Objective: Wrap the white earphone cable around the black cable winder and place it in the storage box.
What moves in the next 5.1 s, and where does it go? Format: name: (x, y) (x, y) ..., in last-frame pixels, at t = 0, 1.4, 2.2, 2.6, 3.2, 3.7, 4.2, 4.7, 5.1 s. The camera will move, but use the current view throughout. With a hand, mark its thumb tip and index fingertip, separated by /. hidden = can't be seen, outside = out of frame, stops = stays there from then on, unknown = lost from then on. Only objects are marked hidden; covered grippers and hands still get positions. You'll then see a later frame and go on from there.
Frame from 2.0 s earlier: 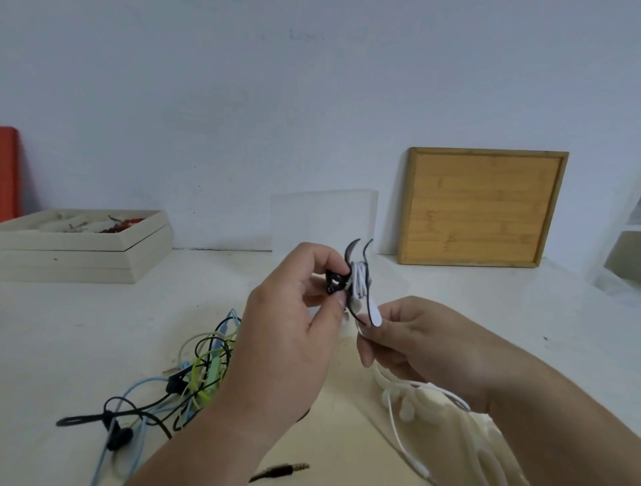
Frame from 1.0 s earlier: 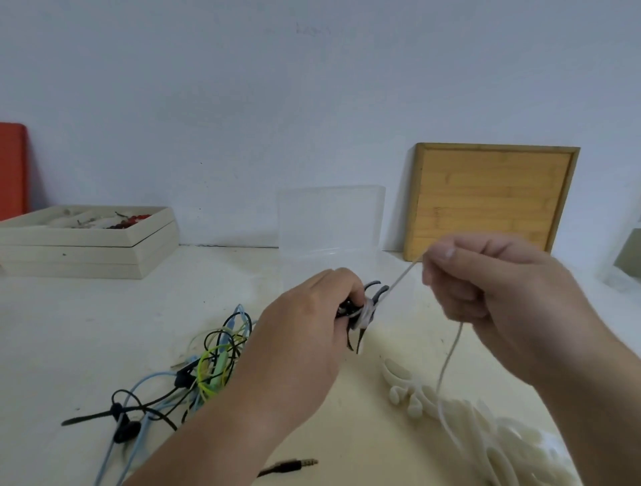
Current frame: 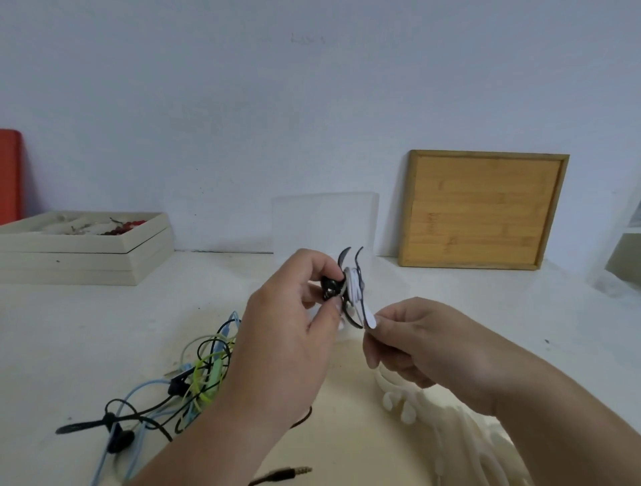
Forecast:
black cable winder: (347, 290) (390, 328) (324, 281) (324, 283) (349, 305) (367, 322) (371, 323) (387, 340) (375, 306)
white earphones: (354, 287) (398, 326) (331, 280) (330, 282) (356, 310) (379, 326) (380, 333) (380, 351) (367, 295)
left hand: (339, 297)/(350, 284) (378, 336)/(391, 323) (320, 287)/(324, 274) (321, 288)/(322, 276) (339, 329)/(353, 307) (364, 328)/(387, 295) (349, 335)/(389, 314) (349, 336)/(390, 322) (375, 311)/(362, 280)
right hand: (362, 317)/(373, 367) (398, 290)/(405, 316) (369, 315)/(377, 358) (347, 342)/(362, 390) (361, 330)/(367, 373) (396, 269)/(403, 304) (394, 273)/(403, 308) (373, 300)/(375, 327) (372, 268)/(377, 289)

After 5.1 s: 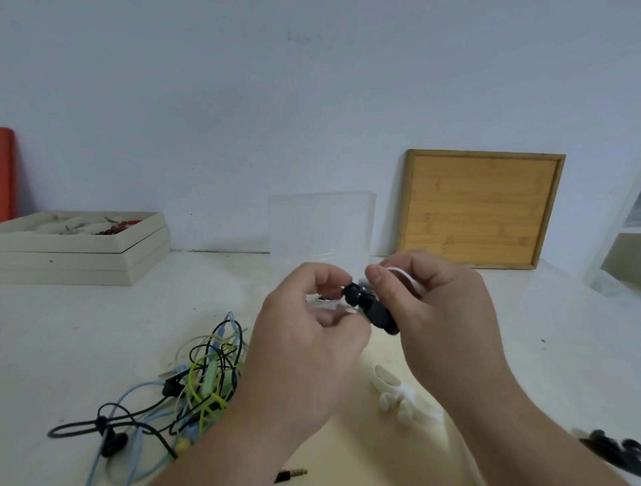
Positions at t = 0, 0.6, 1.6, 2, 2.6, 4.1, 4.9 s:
black cable winder: (371, 306) (345, 302) (337, 326) (335, 294) (345, 296) (346, 260) hidden
white earphones: (363, 295) (357, 306) (326, 312) (320, 297) (357, 299) (358, 258) hidden
left hand: (370, 311)/(358, 280) (360, 329)/(353, 258) (343, 320)/(353, 277) (347, 304)/(345, 274) (332, 289)/(353, 279) (358, 243)/(343, 246) (330, 289)/(347, 298)
right hand: (368, 268)/(372, 289) (368, 275)/(381, 320) (350, 308)/(318, 325) (351, 299)/(353, 308) (350, 309)/(365, 310) (413, 282)/(412, 291) (396, 293)/(397, 303)

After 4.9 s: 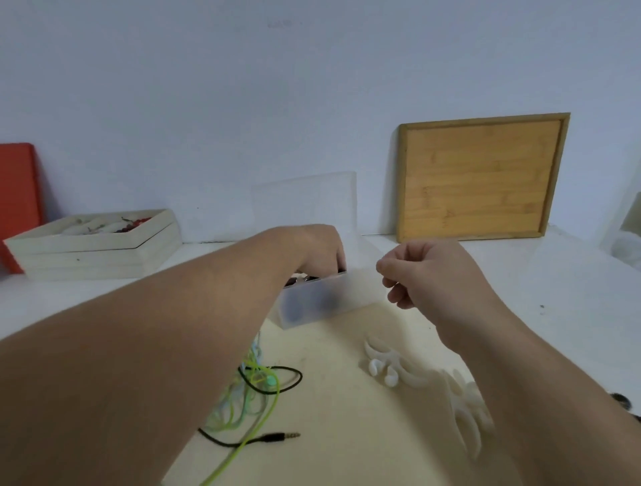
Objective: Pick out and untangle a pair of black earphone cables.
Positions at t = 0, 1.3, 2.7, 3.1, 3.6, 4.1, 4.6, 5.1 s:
black earphones: (267, 391) (279, 254) (284, 305) (272, 341) (297, 267) (288, 262) (287, 276) (296, 272)
tangled green and blue earphones: (245, 391) (193, 328) (187, 345) (203, 373) (241, 368) (230, 352) (217, 342) (195, 355)
left hand: (325, 268)/(343, 276) (173, 295)/(198, 288) (161, 298)/(191, 302) (236, 321)/(241, 313) (285, 330)/(277, 305) (237, 284)/(249, 291) (223, 268)/(239, 271) (245, 283)/(239, 289)
right hand: (381, 267)/(380, 276) (379, 249)/(389, 257) (437, 307)/(443, 298) (285, 320)/(287, 303) (325, 277)/(314, 290) (322, 269)/(316, 294) (292, 356)/(300, 354) (391, 236)/(382, 240)

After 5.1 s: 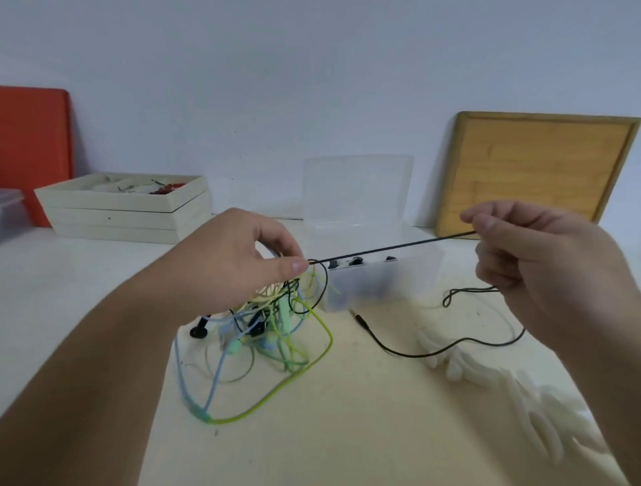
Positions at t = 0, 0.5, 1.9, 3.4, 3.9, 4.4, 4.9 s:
black earphones: (371, 252) (356, 265) (363, 287) (363, 269) stops
tangled green and blue earphones: (272, 326) (261, 316) (316, 331) (344, 331) stops
left hand: (314, 257)/(305, 263) (285, 210)/(249, 253) (332, 251)/(321, 264) (325, 247)/(294, 273) (303, 289)/(328, 294) (319, 258)/(332, 265) (336, 284)/(339, 252)
right hand: (473, 224)/(467, 227) (445, 272)/(490, 303) (396, 268)/(392, 292) (395, 259)/(392, 284) (390, 265)/(400, 291) (393, 264)/(399, 288) (395, 258)/(391, 283)

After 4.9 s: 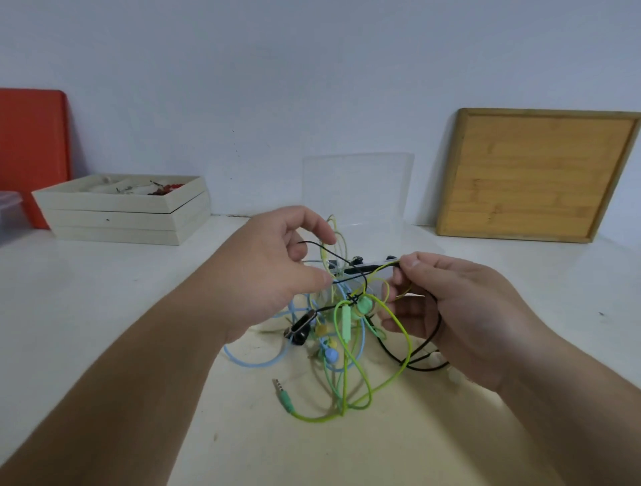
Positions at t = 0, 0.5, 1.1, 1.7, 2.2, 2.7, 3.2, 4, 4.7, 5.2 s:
black earphones: (361, 270) (347, 280) (346, 283) (354, 291) (354, 279) (351, 285) (355, 281) (361, 277) (367, 270) (363, 274)
tangled green and blue earphones: (339, 332) (331, 324) (339, 326) (342, 325) (355, 320) (334, 323) (341, 322) (345, 323) (361, 331) (367, 342)
left hand: (335, 285)/(337, 252) (236, 202)/(233, 217) (322, 206)/(284, 237) (265, 247)/(274, 235) (231, 183)/(254, 229) (242, 224)/(243, 227) (236, 177)/(254, 242) (274, 304)/(289, 258) (362, 284)/(359, 299) (397, 295)/(328, 325)
right hand: (395, 258)/(391, 283) (380, 280)/(384, 301) (389, 268)/(396, 310) (409, 256)/(416, 293) (406, 276)/(415, 307) (399, 279)/(405, 298) (397, 292)/(401, 286) (426, 264)/(410, 265) (406, 271)/(408, 261) (417, 254)/(412, 276)

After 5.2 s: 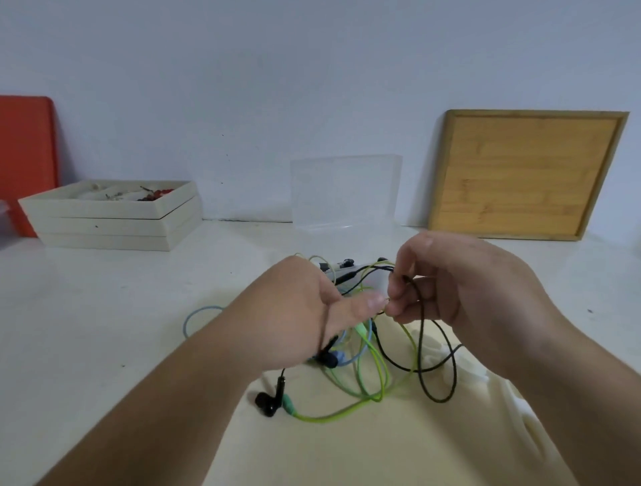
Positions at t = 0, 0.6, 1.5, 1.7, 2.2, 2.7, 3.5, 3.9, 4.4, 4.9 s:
black earphones: (351, 277) (361, 306) (363, 310) (362, 311) (363, 322) (367, 300) stops
tangled green and blue earphones: (356, 346) (333, 348) (337, 350) (337, 348) (339, 356) (333, 352) (332, 335) (336, 337) (331, 327) (324, 346)
left hand: (385, 297)/(316, 329) (354, 319)/(346, 312) (349, 303)/(354, 304) (343, 299)/(350, 299) (381, 290)/(359, 311) (329, 302)/(343, 299) (328, 293)/(335, 287) (346, 280)/(339, 299) (327, 279)/(329, 270) (311, 307)/(325, 305)
right hand: (403, 256)/(399, 278) (360, 309)/(361, 322) (364, 311)/(360, 321) (347, 315)/(370, 324) (363, 322)/(371, 339) (370, 304)/(389, 319) (388, 288)/(377, 280) (383, 302)/(375, 281) (381, 320)/(371, 285) (389, 327)/(366, 288)

